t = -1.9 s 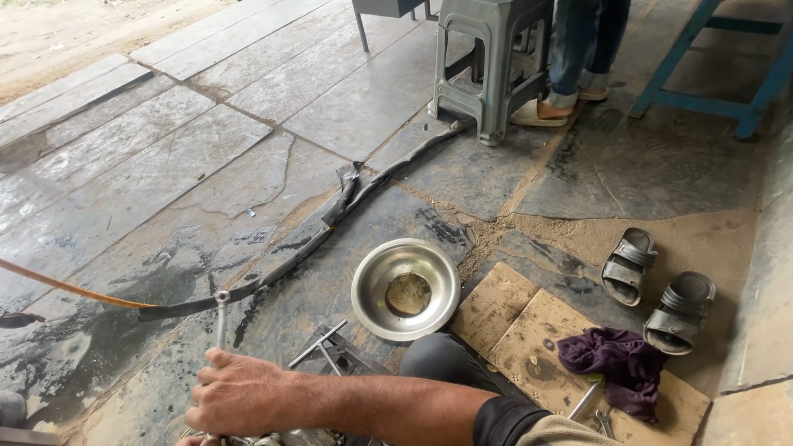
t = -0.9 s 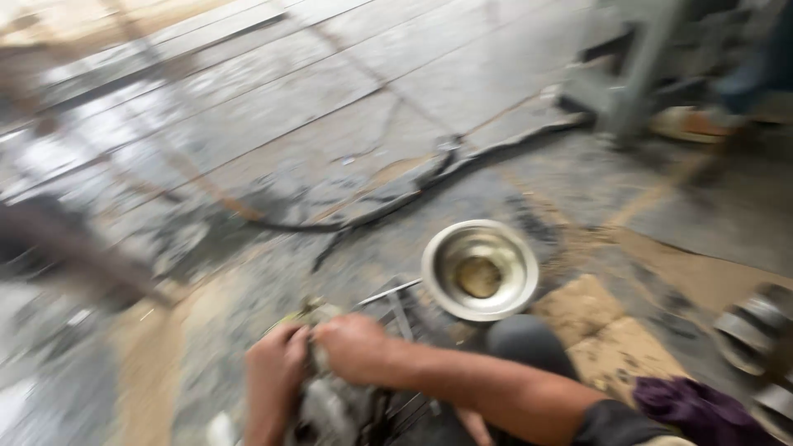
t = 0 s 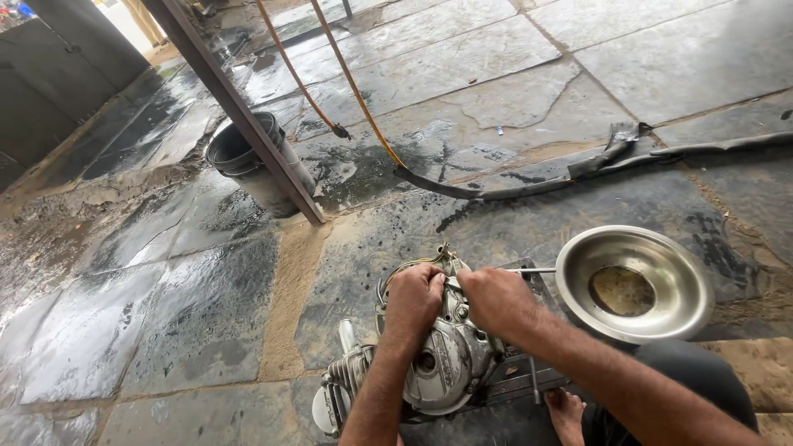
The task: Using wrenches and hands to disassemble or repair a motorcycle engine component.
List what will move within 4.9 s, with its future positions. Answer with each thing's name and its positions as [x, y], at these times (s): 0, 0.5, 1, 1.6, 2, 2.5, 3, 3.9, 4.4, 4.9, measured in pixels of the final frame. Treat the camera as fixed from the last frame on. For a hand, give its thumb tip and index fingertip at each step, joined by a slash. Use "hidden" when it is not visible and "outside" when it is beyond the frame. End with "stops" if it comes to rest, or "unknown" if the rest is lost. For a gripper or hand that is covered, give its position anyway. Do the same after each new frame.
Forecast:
silver combination wrench: [481, 294] [476, 218] [480, 294] [476, 245] [473, 211] [501, 253] [484, 293] [498, 284] [490, 291] [484, 304]
left hand: [440, 274]/[442, 273] [445, 274]/[443, 275] [444, 269]/[447, 266] [445, 265]/[445, 263] [442, 272]/[441, 279] [442, 269]/[442, 271] [444, 267]/[443, 267] [439, 256]/[439, 264] [446, 266]/[444, 269] [446, 270]/[445, 272]
right hand: [479, 292]/[476, 290] [460, 251]/[456, 253] [478, 288]/[472, 283] [477, 291]/[473, 285] [459, 244]/[457, 246] [477, 269]/[474, 266] [480, 299]/[476, 290] [468, 285]/[472, 284] [483, 299]/[484, 291] [483, 305]/[473, 287]

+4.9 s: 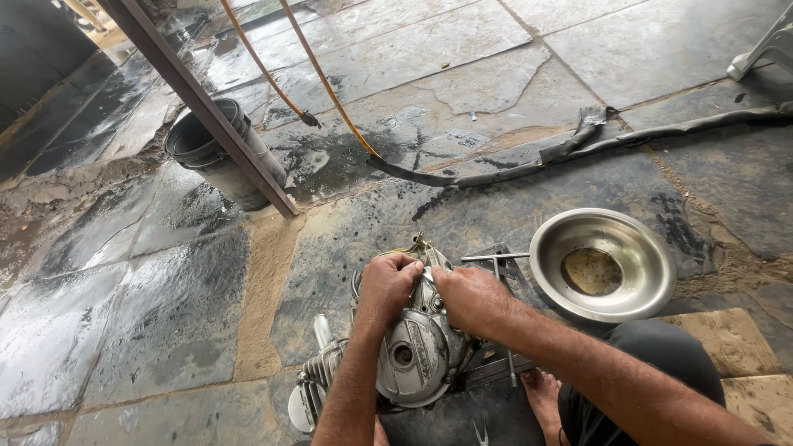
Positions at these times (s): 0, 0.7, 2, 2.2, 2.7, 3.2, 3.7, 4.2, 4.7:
silver combination wrench: [458, 299] [453, 291] [474, 267] [474, 268] [462, 316] [453, 237] [480, 276] [481, 266] [475, 317]
left hand: [420, 265]/[419, 267] [413, 260]/[414, 254] [410, 252]/[414, 268] [412, 259]/[416, 267] [418, 266]/[417, 263] [392, 281]/[388, 282] [408, 267]/[407, 264] [403, 272]/[404, 265] [420, 271]/[418, 271]
right hand: [458, 300]/[448, 281] [457, 300]/[453, 293] [459, 274]/[459, 274] [458, 274]/[461, 271] [454, 308]/[444, 285] [440, 265]/[439, 260] [463, 295]/[470, 291] [460, 274]/[464, 276] [462, 324]/[456, 293]

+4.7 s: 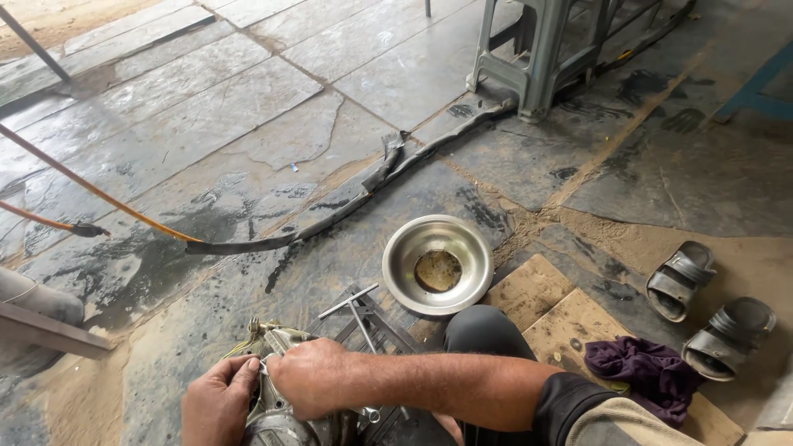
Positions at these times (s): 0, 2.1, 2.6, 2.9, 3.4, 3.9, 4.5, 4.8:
silver combination wrench: [316, 389] hidden [294, 345] [300, 341] [311, 335] [324, 350] [321, 345] [314, 317]
right hand: [303, 405]/[290, 373] [293, 392]/[293, 384] [282, 379]/[277, 370] [311, 254]/[316, 200] [480, 14]/outside [315, 279]/[279, 263] [287, 362]/[286, 350] [284, 353]/[270, 342]

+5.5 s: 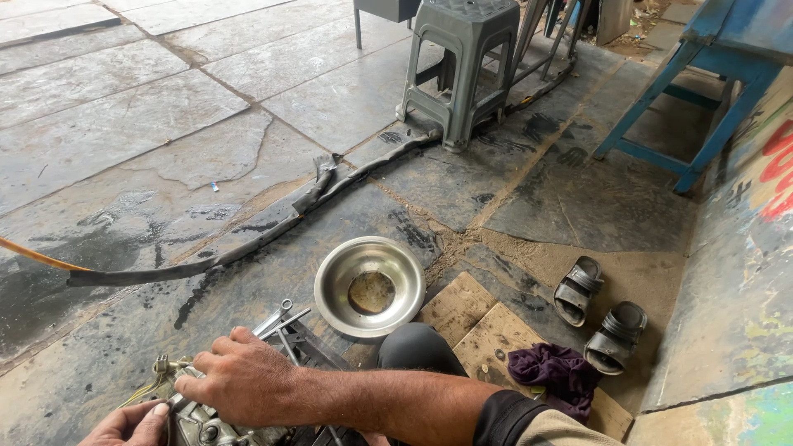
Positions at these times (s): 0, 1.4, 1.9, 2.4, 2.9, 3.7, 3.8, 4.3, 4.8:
silver combination wrench: [233, 353] [217, 401] [206, 326] [224, 418] [193, 320] [225, 387] [225, 407] [196, 309] [226, 348]
left hand: [159, 408]/[156, 403] [141, 405]/[143, 402] [156, 405]/[157, 404] [150, 409]/[153, 399] [151, 413]/[156, 404] [147, 404]/[148, 395] [149, 404]/[149, 397] [145, 404]/[146, 406] [138, 403]/[142, 401]
right hand: [201, 399]/[182, 386] [200, 401]/[178, 392] [207, 350]/[197, 357] [230, 421]/[213, 413] [186, 359]/[173, 358] [223, 390]/[221, 387] [231, 410]/[222, 402] [182, 360]/[176, 362] [190, 371]/[202, 377]

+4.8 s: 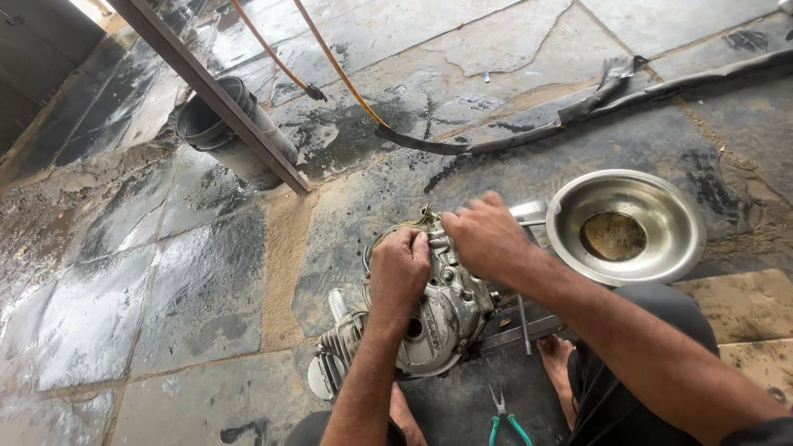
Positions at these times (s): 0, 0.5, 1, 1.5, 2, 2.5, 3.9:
silver combination wrench: [486, 223] [478, 254] [461, 186] [488, 235] [473, 264] [466, 189] [487, 261]
right hand: [456, 229]/[461, 238] [464, 265]/[462, 252] [443, 223]/[438, 221] [465, 245]/[459, 242] [456, 267]/[461, 261] [441, 225]/[436, 225] [454, 257]/[453, 254]

